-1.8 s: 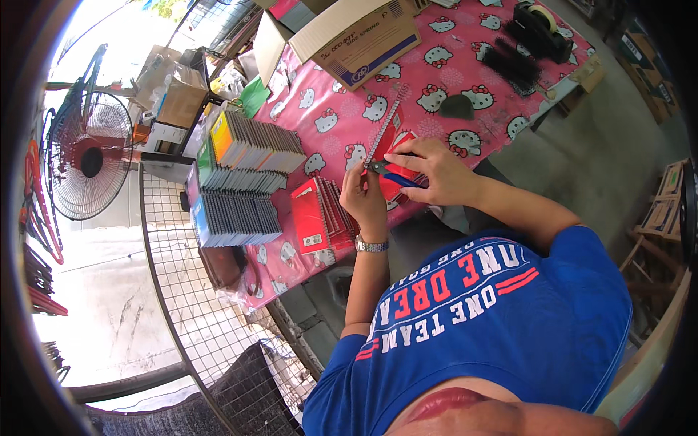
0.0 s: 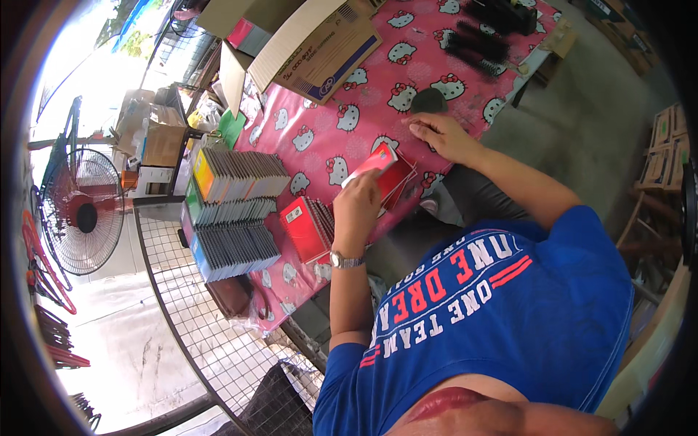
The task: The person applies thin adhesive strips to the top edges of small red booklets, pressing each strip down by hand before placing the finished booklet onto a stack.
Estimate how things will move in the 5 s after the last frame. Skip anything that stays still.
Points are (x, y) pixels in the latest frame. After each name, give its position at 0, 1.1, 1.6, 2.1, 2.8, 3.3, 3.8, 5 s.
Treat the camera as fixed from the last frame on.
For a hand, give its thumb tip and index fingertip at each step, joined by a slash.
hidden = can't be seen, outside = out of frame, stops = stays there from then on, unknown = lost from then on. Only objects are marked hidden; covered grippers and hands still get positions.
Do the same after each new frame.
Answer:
blue-handled pliers: hidden hidden (442, 136) (442, 136) (442, 136) (442, 136) (442, 136) (401, 144)
dark green pad: (429, 101) (429, 101) (429, 101) (425, 99) (395, 138) (383, 148) (363, 140) (420, 94)
small red booklet: (371, 166) (366, 177) (368, 175) (362, 182) (371, 176) (368, 172) (369, 167) (350, 154)
left hand: (375, 184)/(376, 169) (379, 172)/(374, 161) (383, 172)/(376, 158) (384, 175)/(380, 169) (386, 177)/(372, 164) (374, 175)/(359, 163) (365, 173)/(348, 166) (342, 177)/(337, 174)
right hand: (412, 134)/(403, 122) (394, 153)/(379, 155) (392, 166)/(383, 149) (440, 113)/(433, 106) (412, 140)/(381, 148) (397, 148)/(376, 150) (377, 140)/(354, 147) (411, 167)/(405, 130)

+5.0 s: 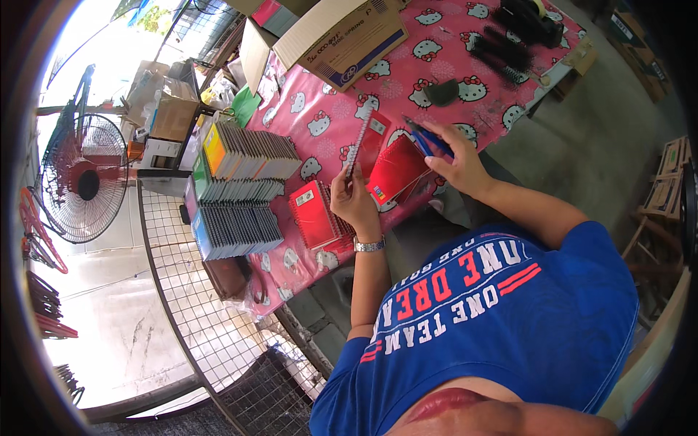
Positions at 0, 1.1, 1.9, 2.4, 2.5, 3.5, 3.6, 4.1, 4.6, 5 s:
blue-handled pliers: (425, 137) (463, 135) (473, 131) stops
small red booklet: (368, 144) (308, 218) stops
small red booklet: (397, 169) (397, 169) (383, 165) (382, 160) (380, 162) (365, 167) (371, 158) (389, 157) (386, 157) (382, 156)
left hand: (357, 167)/(351, 164) (307, 192)/(305, 178) (370, 145)/(374, 150) (367, 142)/(372, 147) (367, 143)/(371, 146) (351, 150)/(344, 144) (346, 147)/(335, 142) (399, 179)/(379, 166) (384, 165)/(382, 152) (392, 154)/(385, 144)
right hand: (427, 163)/(424, 126) (469, 148)/(461, 121) (416, 156)/(395, 137) (412, 153)/(392, 131) (411, 153)/(392, 131) (403, 159)/(404, 148) (400, 151)/(401, 133) (391, 140)/(397, 111) (484, 62)/(482, 59) (421, 119)/(409, 113)

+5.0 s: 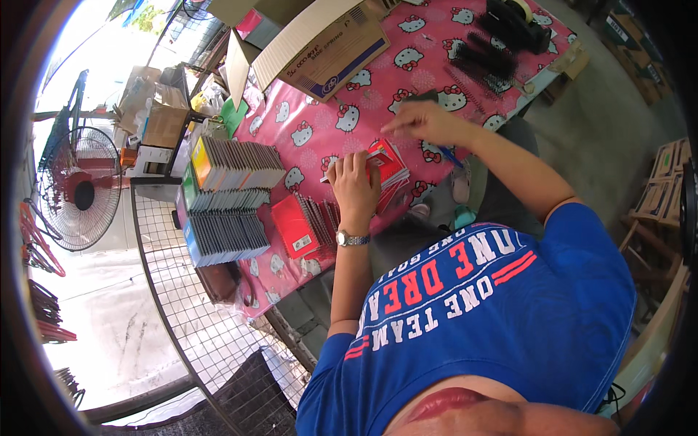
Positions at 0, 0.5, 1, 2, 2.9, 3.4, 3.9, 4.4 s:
blue-handled pliers: (447, 154) (447, 154) (447, 154) (447, 154) (447, 154) (428, 158) (365, 191) (394, 167)
dark green pad: (421, 99) (421, 99) (421, 99) (390, 139) (388, 109) (419, 112) stops
small red booklet: (360, 166) (359, 165) (362, 168) (372, 165) (370, 159) (367, 150) (365, 147) (309, 173)
left hand: (372, 162)/(365, 152) (374, 161)/(367, 153) (383, 165)/(374, 155) (387, 167)/(368, 157) (362, 163)/(349, 160) (349, 166)/(343, 162) (348, 172)/(347, 168) (303, 203)/(297, 200)
right hand: (401, 128)/(389, 122) (393, 150)/(382, 147) (384, 142)/(378, 130) (398, 151)/(378, 149) (400, 127)/(384, 109) (432, 171)/(429, 141) (383, 197)/(362, 169) (398, 178)/(386, 156)

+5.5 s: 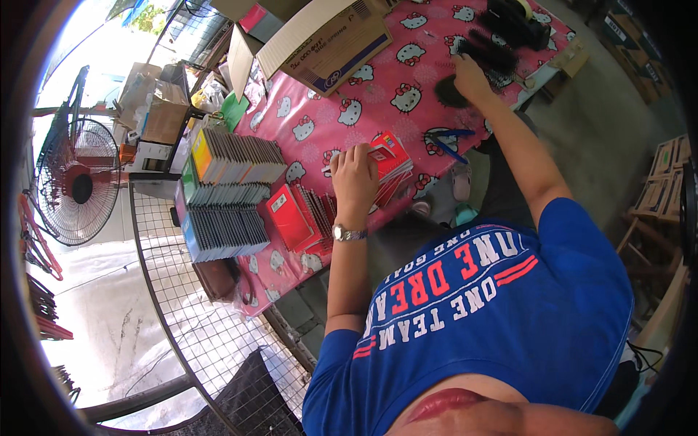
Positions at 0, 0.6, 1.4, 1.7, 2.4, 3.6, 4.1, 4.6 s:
blue-handled pliers: (444, 141) (444, 141) (444, 141) (444, 141) (444, 141) (387, 174) (374, 180) (363, 178)
dark green pad: (449, 92) (449, 92) (439, 91) (401, 95) (378, 130) (422, 100) stops
small red booklet: (356, 161) (355, 165) (364, 167) (360, 168) (365, 161) (365, 138) (355, 136) (338, 141)
left hand: (367, 162)/(367, 152) (372, 158)/(367, 152) (386, 161)/(378, 153) (376, 164)/(362, 155) (382, 159)/(361, 151) (354, 162)/(354, 159) (348, 169)/(342, 158) (333, 171)/(325, 160)
right hand: (445, 75)/(444, 68) (393, 142)/(381, 139) (430, 101)/(443, 87) (410, 102)/(401, 91) (390, 130)/(375, 136) (399, 188)/(385, 155) (387, 188)/(369, 163) (375, 193)/(358, 163)

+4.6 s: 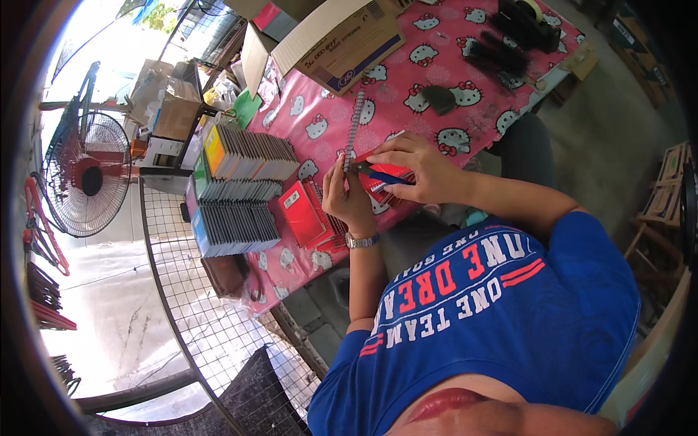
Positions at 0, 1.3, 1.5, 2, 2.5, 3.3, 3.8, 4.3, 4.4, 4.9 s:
blue-handled pliers: (378, 174) (456, 142) stops
dark green pad: (438, 99) (438, 99) (438, 99) (438, 99) (438, 99) (405, 142) (404, 135) (391, 126) (387, 137) (438, 103)
small red booklet: (353, 136) (304, 210) stops
small red booklet: hidden (386, 160) (372, 161) (369, 162) (377, 165) (376, 167) (386, 157) (390, 153) (391, 151) (394, 127)
left hand: (348, 166)/(340, 154) (405, 176)/(405, 165) (383, 162)/(384, 148) (400, 149)/(388, 153) (396, 160)/(385, 147) (397, 167)/(384, 156) (407, 159)/(388, 149) (386, 157)/(369, 151) (388, 158)/(372, 154) (375, 152)/(368, 152)
right hand: (389, 190)/(373, 159) (484, 68)/(482, 61) (472, 63)/(467, 52) (407, 145)/(397, 141) (404, 152)/(391, 138) (412, 138)/(395, 139) (411, 135)/(395, 138) (396, 133)/(379, 135) (391, 133)/(377, 136) (441, 125)/(438, 95)

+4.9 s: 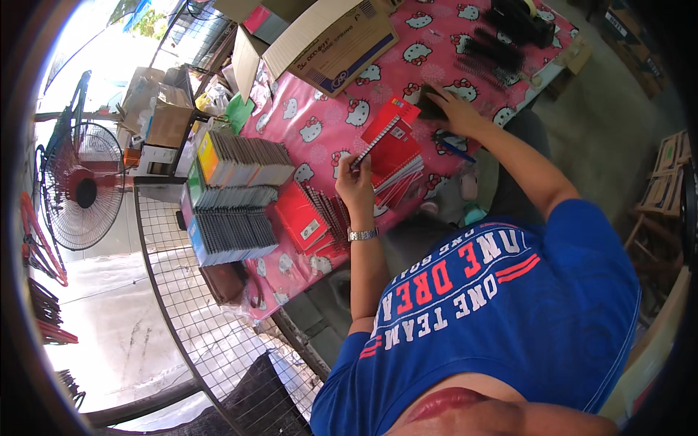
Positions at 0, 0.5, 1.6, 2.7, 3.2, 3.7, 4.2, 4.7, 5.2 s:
small red booklet: (386, 130) (382, 134) (346, 155) (298, 219) stops
red cover sheet: hidden hidden (391, 151) (373, 94) stops
left hand: (369, 157)/(362, 156) (364, 159)/(359, 154) (334, 184)/(333, 182) (288, 242)/(280, 241) (352, 185)/(326, 166) (367, 172)/(350, 153) (389, 161)/(386, 150) (392, 155)/(387, 148) (394, 158)/(388, 150)
right hand: (433, 126)/(429, 95) (450, 155)/(443, 134) (403, 174)/(386, 136) (373, 128)/(363, 111) (386, 146)/(384, 144) (393, 164)/(386, 142) (465, 81)/(455, 70) (409, 137)/(394, 134) (415, 147)/(396, 148)

